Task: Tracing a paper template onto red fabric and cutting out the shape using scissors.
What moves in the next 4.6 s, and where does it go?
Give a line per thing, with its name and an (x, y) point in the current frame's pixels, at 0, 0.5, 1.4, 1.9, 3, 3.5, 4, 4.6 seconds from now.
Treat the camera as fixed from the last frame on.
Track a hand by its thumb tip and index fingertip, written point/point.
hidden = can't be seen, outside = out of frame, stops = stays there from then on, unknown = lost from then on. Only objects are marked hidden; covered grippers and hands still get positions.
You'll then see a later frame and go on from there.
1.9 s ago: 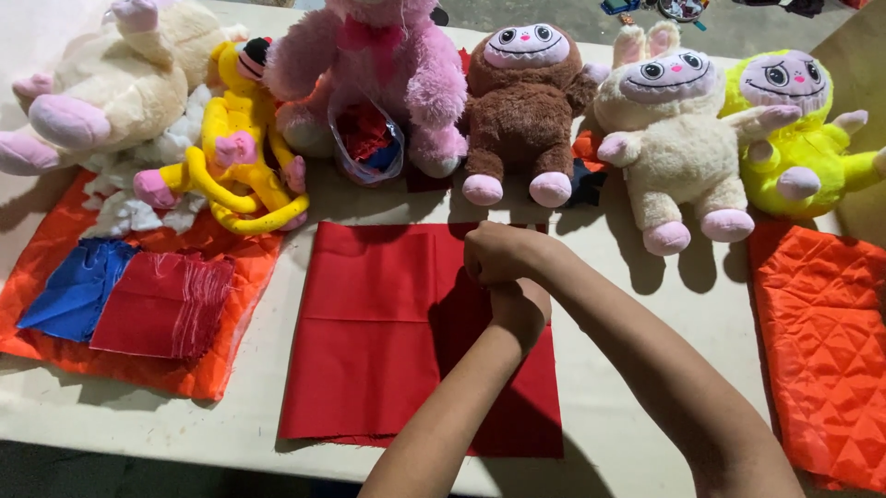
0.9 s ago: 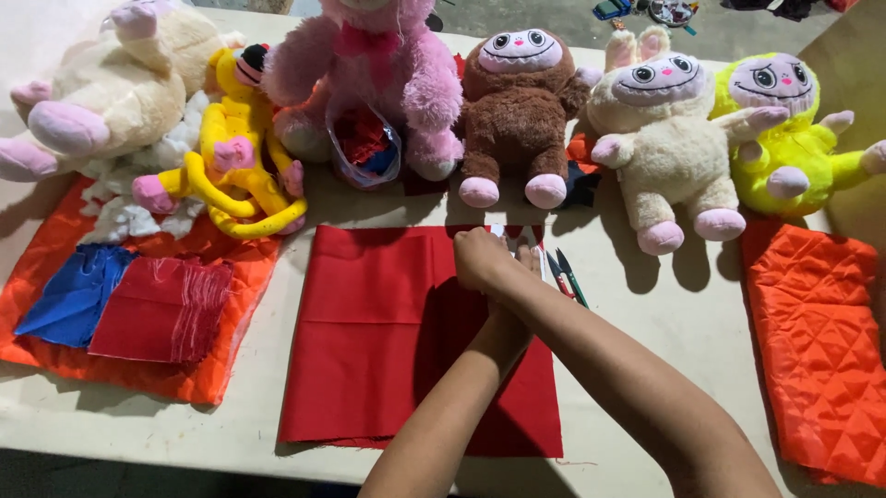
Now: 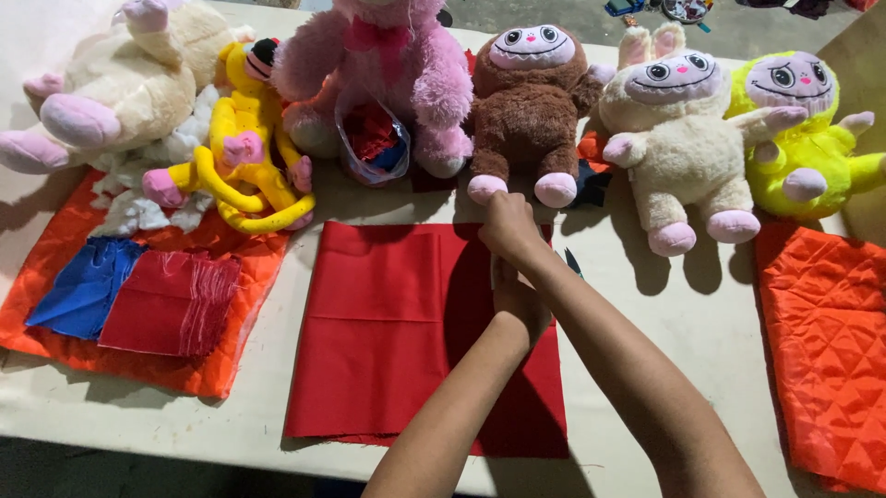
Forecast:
white paper template: (528, 256) (528, 256) (528, 256) (528, 256) (528, 256) (528, 256) (528, 256) (463, 221)
left hand: (547, 292)/(539, 268) (542, 291)/(536, 267) (525, 303)/(525, 278) (541, 293)/(542, 267) (539, 293)/(534, 270) (540, 296)/(541, 261) (535, 290)/(543, 253) (470, 240)/(467, 214)
right hand: (495, 229)/(498, 216) (492, 242)/(495, 234) (485, 262)/(483, 256) (481, 272)/(477, 265) (497, 248)/(496, 251) (503, 230)/(505, 239) (588, 236)/(580, 222) (582, 256)/(590, 255)

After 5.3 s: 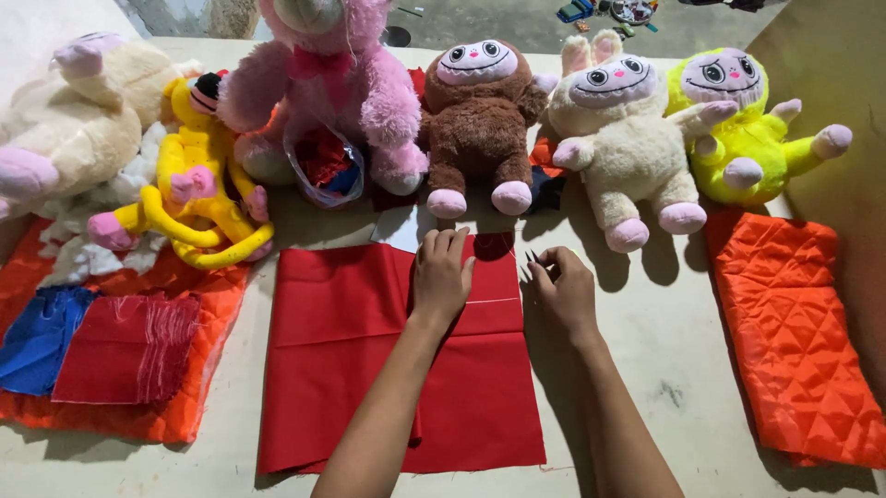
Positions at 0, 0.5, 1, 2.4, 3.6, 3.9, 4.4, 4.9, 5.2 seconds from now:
small thread-snip scissors: (536, 268) (537, 256) (525, 257) (504, 248) (541, 265) (532, 253) (511, 254) stops
left hand: (470, 260)/(466, 231) (466, 269)/(484, 232) (476, 268)/(493, 264) (480, 251)/(478, 231) (474, 263)/(488, 246) (474, 260)/(481, 234) (480, 264)/(487, 234) stops
right hand: (531, 266)/(542, 263) (523, 258)/(528, 245) (510, 265)/(507, 263) (524, 260)/(503, 267) (514, 264)/(497, 260) (527, 272)/(507, 289) (507, 281)/(492, 278) stops

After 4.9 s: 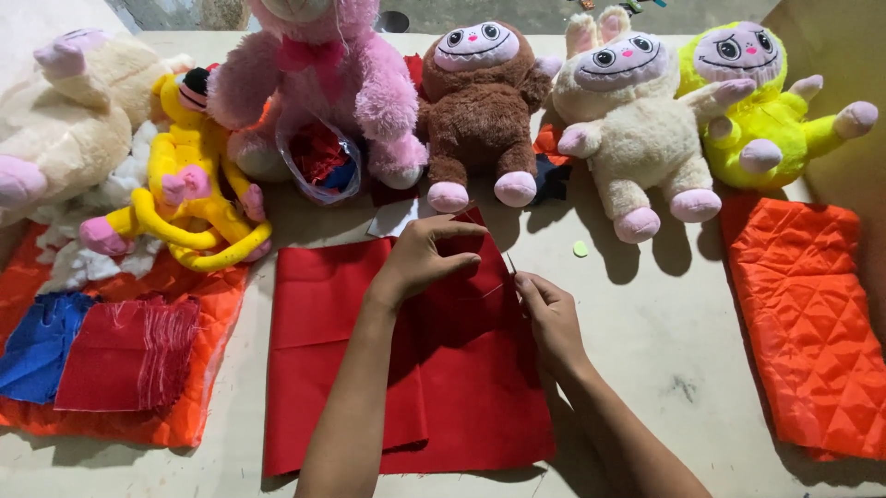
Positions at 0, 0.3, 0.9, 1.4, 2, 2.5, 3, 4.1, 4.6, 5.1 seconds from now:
small thread-snip scissors: (514, 271) (512, 272) (510, 268) (511, 265) (510, 262) (509, 266) (510, 265) (519, 263) (506, 243) (499, 244)
left hand: (478, 261)/(485, 230) (482, 263)/(491, 232) (485, 269)/(493, 235) (487, 274)/(499, 240) (487, 280)/(500, 245) (486, 279)/(500, 241) (488, 282)/(503, 243) (479, 274)/(490, 235) (480, 270)/(486, 224) (480, 270)/(486, 218)
right hand: (519, 275)/(502, 271) (517, 276)/(500, 273) (512, 274)/(496, 272) (515, 271)/(497, 271) (513, 268)/(496, 267) (511, 268)/(492, 266) (512, 267)/(493, 267) (527, 269)/(506, 277) (513, 224)/(532, 263) (505, 232)/(515, 270)

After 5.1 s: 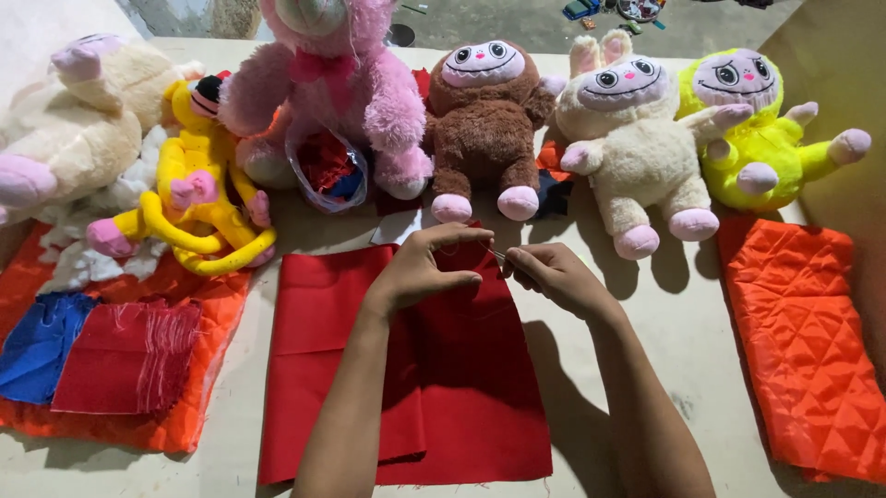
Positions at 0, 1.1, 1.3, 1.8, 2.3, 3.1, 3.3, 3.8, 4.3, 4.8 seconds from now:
left hand: (484, 282)/(490, 231) (486, 279)/(493, 233) (486, 279)/(494, 232) (483, 279)/(491, 231) (481, 278)/(486, 226) (479, 282)/(487, 227) (483, 287)/(492, 230) (478, 268)/(485, 226) (476, 270)/(484, 252) (476, 275)/(485, 254)
right hand: (509, 246)/(518, 283) (503, 249)/(511, 283) (502, 250)/(510, 283) (502, 249)/(505, 282) (496, 247)/(502, 280) (498, 246)/(500, 281) (498, 246)/(497, 281) (501, 243)/(490, 268) (494, 244)/(486, 272) (494, 244)/(485, 273)

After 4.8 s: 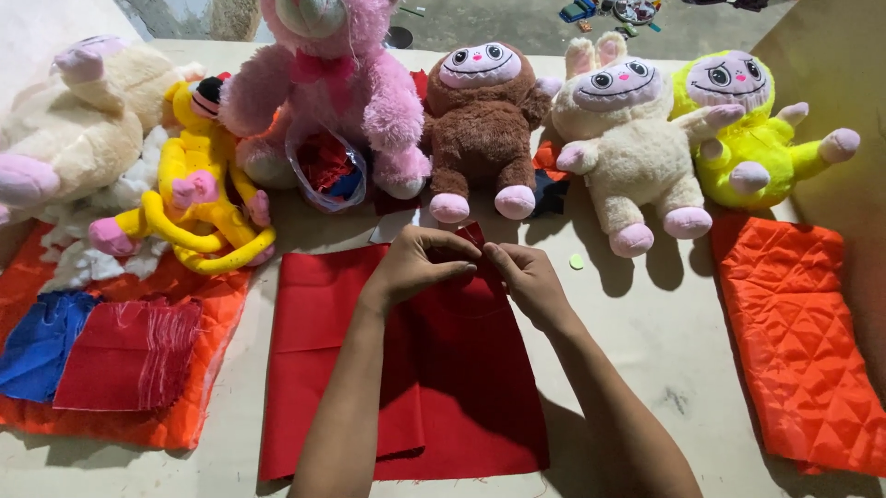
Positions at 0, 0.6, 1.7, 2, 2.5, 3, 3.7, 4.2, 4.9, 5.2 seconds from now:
red fabric sheet: (404, 360) (403, 361) (403, 361) (404, 361) (404, 361) (403, 362) (389, 373) stops
small thread-snip scissors: (486, 246) hidden hidden hidden hidden hidden (498, 260) (521, 255) (518, 258) (468, 322)
left hand: (473, 272)/(482, 251) (474, 274)/(481, 253) (471, 283)/(481, 267) (469, 284)/(481, 268) (472, 286)/(484, 271) (472, 288)/(485, 271) (455, 285)/(458, 273) (469, 272)/(467, 271) (365, 174)/(326, 115) (394, 231)/(396, 221)
right hand: (491, 242)/(482, 270) (486, 241)/(479, 275) (484, 241)/(479, 274) (485, 243)/(481, 277) (480, 240)/(481, 275) (481, 240)/(480, 277) (491, 265)/(499, 249) (510, 249)/(511, 252) (515, 257)/(510, 256) (443, 331)/(453, 310)

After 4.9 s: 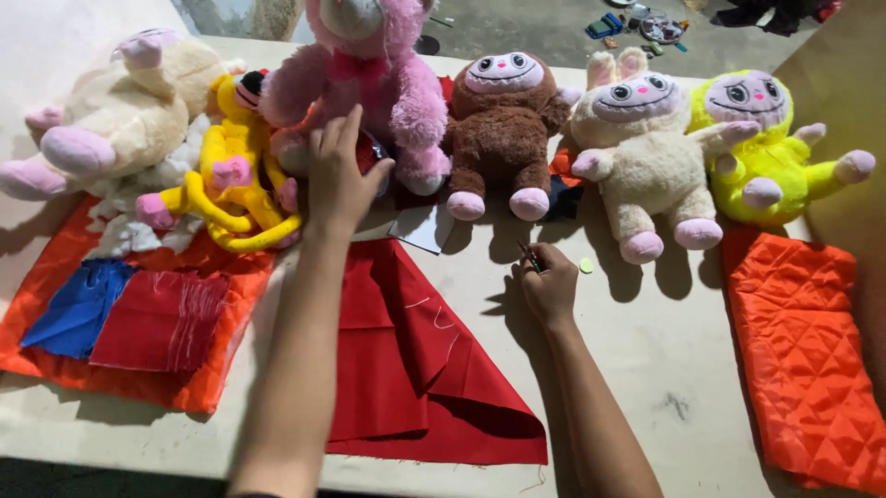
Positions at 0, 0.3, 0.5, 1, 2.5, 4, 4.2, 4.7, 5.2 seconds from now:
red fabric sheet: (395, 360) (395, 360) (399, 362) (413, 352) stops
white paper template: (422, 228) (422, 228) (422, 228) (422, 228) (422, 228) (422, 228) (422, 228) (429, 222) (446, 229)
small thread-snip scissors: (530, 257) (478, 312) (423, 345) (526, 258) (555, 248) (577, 259) (577, 255) (577, 256) (542, 271)
left hand: (390, 167)/(358, 109) (413, 221)/(416, 212) (395, 226)/(399, 219) (434, 231)/(435, 220) (482, 263)/(480, 252) (463, 254)/(464, 249) (439, 227)/(417, 206) (416, 209)/(402, 204) (408, 215)/(393, 205)
right hand: (527, 256)/(522, 255) (454, 318)/(464, 300) (414, 368)/(427, 330) (509, 281)/(515, 263) (521, 254)/(526, 251) (561, 257)/(564, 252) (557, 254)/(561, 251) (558, 255)/(558, 252) (529, 267)/(529, 258)

